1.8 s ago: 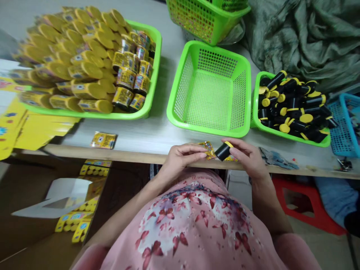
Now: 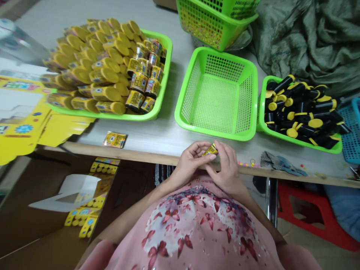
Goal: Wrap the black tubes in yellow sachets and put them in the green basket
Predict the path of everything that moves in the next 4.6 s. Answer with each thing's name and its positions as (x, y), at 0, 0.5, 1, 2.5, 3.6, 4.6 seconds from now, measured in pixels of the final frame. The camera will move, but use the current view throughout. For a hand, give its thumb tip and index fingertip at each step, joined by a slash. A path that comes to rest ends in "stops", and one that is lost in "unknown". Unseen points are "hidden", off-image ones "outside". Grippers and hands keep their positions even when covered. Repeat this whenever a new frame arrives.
black tube with yellow cap: (211, 150) (208, 161) (202, 159) (112, 110) hidden hidden
yellow printed sachet sleeve: (210, 151) (208, 162) (201, 160) (112, 110) hidden hidden
left hand: (214, 155)/(210, 146) (210, 159)/(214, 157) (205, 158)/(205, 155) (158, 151)/(158, 141) (163, 144)/(163, 141) (203, 154)/(202, 159)
right hand: (207, 163)/(216, 143) (208, 168)/(216, 145) (204, 166)/(204, 147) (126, 121)/(111, 107) (209, 153)/(203, 150) (206, 152)/(204, 148)

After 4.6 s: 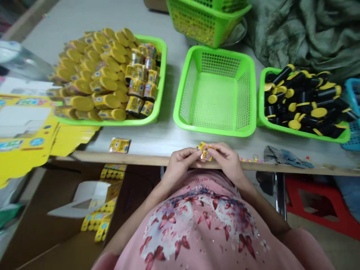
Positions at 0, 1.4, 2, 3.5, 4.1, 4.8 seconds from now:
black tube with yellow cap: hidden (210, 144) (207, 147) (208, 151) (208, 156) (205, 152)
left hand: (203, 153)/(203, 158) (203, 156)/(198, 155) (205, 155)/(205, 150) (213, 157)/(209, 150) (209, 151)/(216, 152) (213, 153)/(208, 147)
right hand: (207, 151)/(204, 147) (218, 147)/(218, 138) (213, 151)/(214, 143) (211, 151)/(210, 148) (208, 163)/(209, 142) (206, 160)/(203, 145)

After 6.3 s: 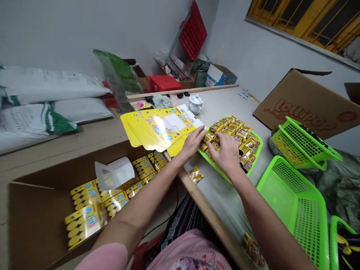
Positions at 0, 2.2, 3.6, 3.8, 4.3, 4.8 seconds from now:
black tube with yellow cap: hidden hidden hidden outside outside (285, 262)
yellow printed sachet sleeve: hidden (262, 248) (273, 254) (268, 257) (271, 268) (266, 260)
left hand: (204, 131)/(206, 126) outside (284, 263)/(270, 253) (280, 268)/(269, 262) outside/(273, 269) outside/(276, 259)
right hand: (209, 142)/(213, 136) outside outside outside outside/(291, 259) outside/(286, 252)

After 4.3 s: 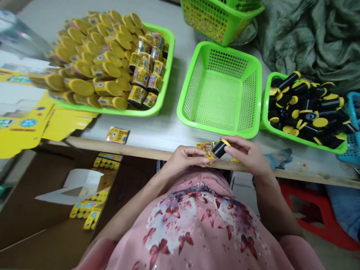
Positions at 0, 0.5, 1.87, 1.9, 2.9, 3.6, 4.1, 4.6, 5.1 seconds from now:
black tube with yellow cap: (220, 149) (214, 146) (209, 153) (209, 154) (207, 151) (205, 152) (200, 150) (177, 142) (141, 136)
yellow printed sachet sleeve: (210, 156) (206, 154) (208, 155) (207, 156) (207, 152) (205, 153) (201, 151) (181, 142) (149, 136)
left hand: (211, 162)/(210, 156) (212, 156)/(211, 148) (212, 153)/(214, 148) (211, 152)/(214, 149) (206, 149)/(214, 149) (206, 150)/(208, 149) (204, 153)/(202, 144) (180, 152)/(182, 137) (149, 149)/(152, 127)
right hand: (224, 149)/(220, 141) (216, 150)/(215, 139) (217, 151)/(212, 140) (216, 153)/(211, 141) (206, 159)/(211, 136) (205, 159)/(210, 139) (201, 158)/(200, 141) (182, 153)/(174, 137) (156, 138)/(133, 126)

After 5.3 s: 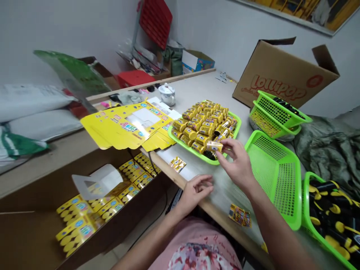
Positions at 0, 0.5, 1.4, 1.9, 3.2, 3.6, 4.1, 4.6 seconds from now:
black tube with yellow cap: hidden hidden hidden hidden (329, 232) (274, 231) (263, 221) (256, 215)
yellow printed sachet sleeve: hidden hidden (237, 214) (252, 218) (254, 224) (258, 227) (250, 217) (253, 218)
left hand: (214, 188)/(213, 180) (213, 188)/(213, 183) (240, 212)/(236, 207) (259, 219)/(252, 224) (257, 230)/(255, 224) (260, 233)/(259, 228) (262, 230)/(254, 215) (263, 219)/(254, 211)
right hand: (219, 153)/(221, 144) (225, 157)/(227, 147) (248, 221)/(239, 211) (259, 218)/(253, 211) (332, 242)/(330, 225) (281, 238)/(274, 222) (270, 229)/(266, 215) (240, 230)/(265, 208)

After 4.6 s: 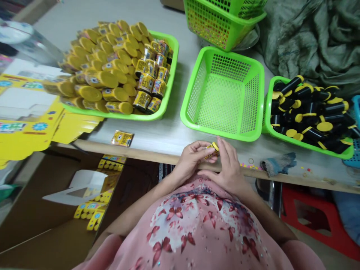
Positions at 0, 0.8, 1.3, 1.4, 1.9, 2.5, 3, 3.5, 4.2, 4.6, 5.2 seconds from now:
black tube with yellow cap: (213, 149) (213, 160) (206, 156) (204, 156) (196, 154) (214, 108) (202, 124) (201, 121) stops
yellow printed sachet sleeve: (210, 152) (212, 161) (206, 158) (205, 157) (196, 155) (214, 108) (202, 124) (201, 121) stops
yellow printed sachet sleeve: hidden hidden hidden hidden hidden (205, 152) (205, 152) (205, 151) (209, 146) (211, 149) (212, 156)
left hand: (216, 150)/(213, 146) (216, 158)/(216, 156) (214, 158)/(208, 141) (211, 162)/(206, 140) (194, 168)/(198, 141) (187, 154)/(188, 146) (188, 155)/(189, 148) (191, 151)/(190, 147) (211, 148)/(205, 152) (211, 149)/(208, 153) (213, 166)/(211, 160)
right hand: (202, 167)/(216, 139) (212, 166)/(218, 146) (210, 163)/(199, 145) (213, 165)/(192, 152) (201, 163)/(187, 160) (212, 110)/(213, 106) (200, 125)/(200, 122) (213, 155)/(207, 149) (257, 133)/(251, 126) (279, 105)/(285, 105) (230, 158)/(223, 147)

